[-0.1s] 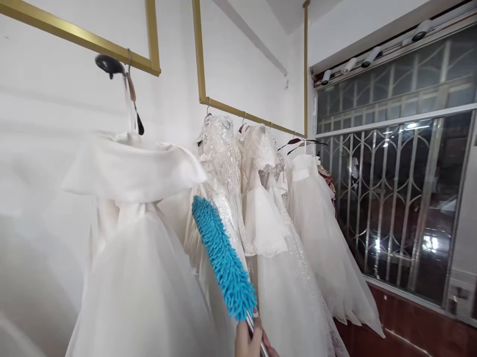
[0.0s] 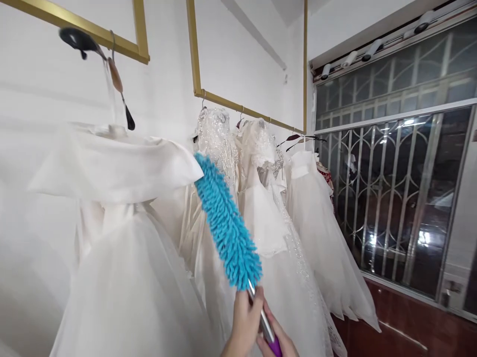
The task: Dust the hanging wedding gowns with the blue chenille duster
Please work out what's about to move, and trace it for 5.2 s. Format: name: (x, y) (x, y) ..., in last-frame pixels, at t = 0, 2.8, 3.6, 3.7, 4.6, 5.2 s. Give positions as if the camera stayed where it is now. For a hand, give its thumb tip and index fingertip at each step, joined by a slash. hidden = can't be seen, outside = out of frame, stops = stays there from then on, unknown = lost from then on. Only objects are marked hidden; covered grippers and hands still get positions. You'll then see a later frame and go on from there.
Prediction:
blue chenille duster with purple handle: (232, 234) (298, 210) (293, 190) (291, 198) (305, 190) (300, 162)
left hand: (260, 286)/(260, 297) (324, 229)/(324, 239) (314, 210)/(312, 216) (313, 216)/(311, 222) (321, 204)/(318, 209) (313, 175)/(312, 180)

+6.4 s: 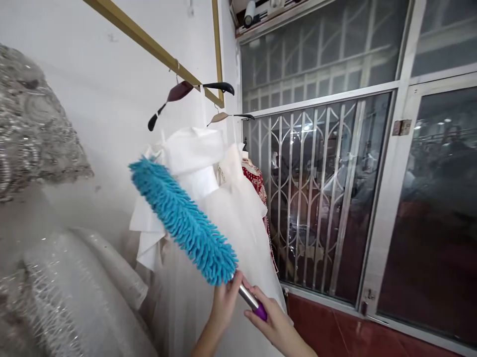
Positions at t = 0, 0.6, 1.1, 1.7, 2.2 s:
blue chenille duster with purple handle: (192, 230) (234, 207) (258, 226) (251, 185) (249, 171)
left hand: (243, 268)/(245, 283) (292, 241)/(293, 254) (291, 237)/(289, 252) (273, 199)/(272, 207) (271, 189)/(270, 196)
right hand: (247, 311)/(242, 291) (290, 280)/(284, 272) (294, 274)/(292, 273) (274, 219)/(269, 218) (269, 208)/(265, 206)

